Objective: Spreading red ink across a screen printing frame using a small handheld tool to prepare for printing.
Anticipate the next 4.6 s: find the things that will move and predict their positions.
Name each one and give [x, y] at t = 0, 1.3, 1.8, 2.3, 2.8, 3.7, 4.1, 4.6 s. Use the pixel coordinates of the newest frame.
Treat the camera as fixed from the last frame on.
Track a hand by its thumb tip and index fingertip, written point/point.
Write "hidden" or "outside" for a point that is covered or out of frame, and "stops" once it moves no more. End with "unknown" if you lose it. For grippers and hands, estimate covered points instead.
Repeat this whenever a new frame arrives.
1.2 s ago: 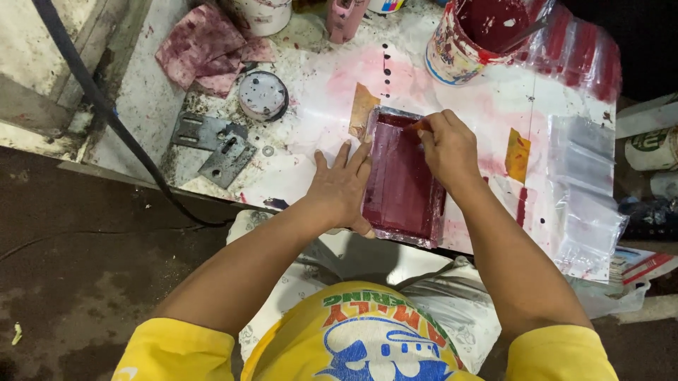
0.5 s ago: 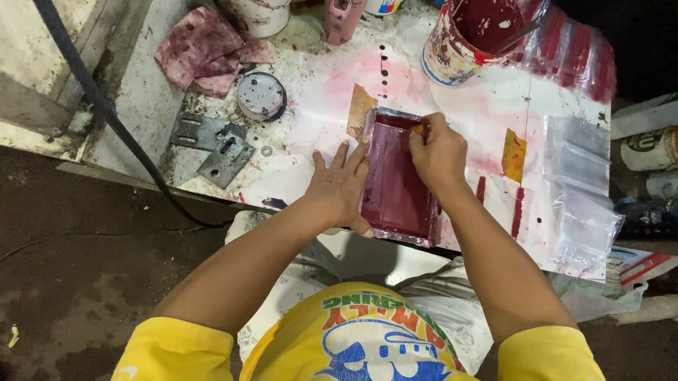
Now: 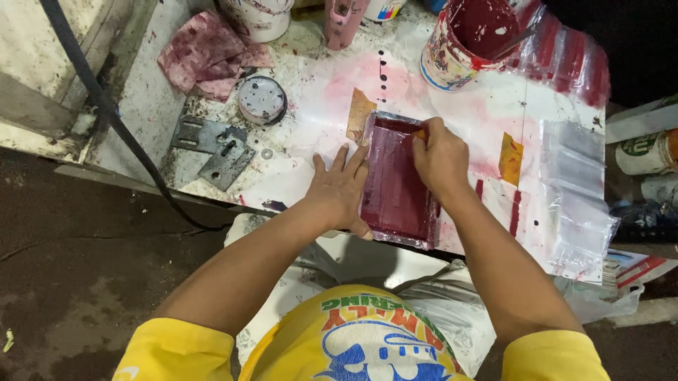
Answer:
small orange squeegee: [420, 135] [419, 182] [412, 135] hidden hidden [405, 240] stops
left hand: [370, 242]/[365, 167] [367, 238]/[365, 168] [370, 239]/[366, 167] [370, 238]/[365, 167] [369, 238]/[365, 167] [373, 205]/[352, 155] [342, 186]/[331, 167] [342, 188]/[331, 179]
right hand: [420, 139]/[424, 131] [419, 185]/[421, 182] [412, 132]/[412, 128] [397, 237]/[397, 235] [412, 223]/[412, 217] [431, 253]/[432, 234] [541, 243]/[545, 231] [530, 233]/[531, 226]

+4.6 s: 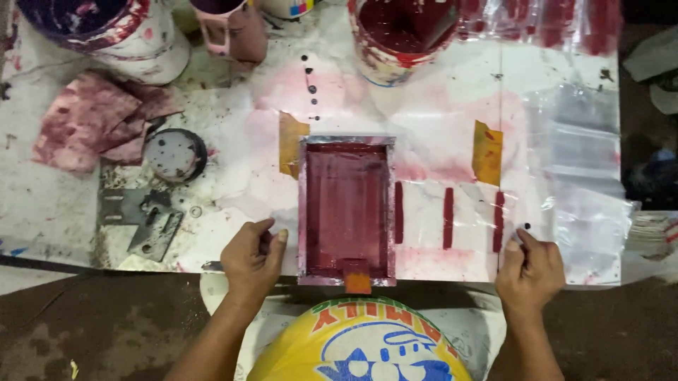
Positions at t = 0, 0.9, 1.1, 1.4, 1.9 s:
left hand: [282, 233]/[272, 223] [285, 228]/[273, 218] [297, 229]/[287, 218] [311, 224]/[291, 220] [317, 228]/[295, 228]

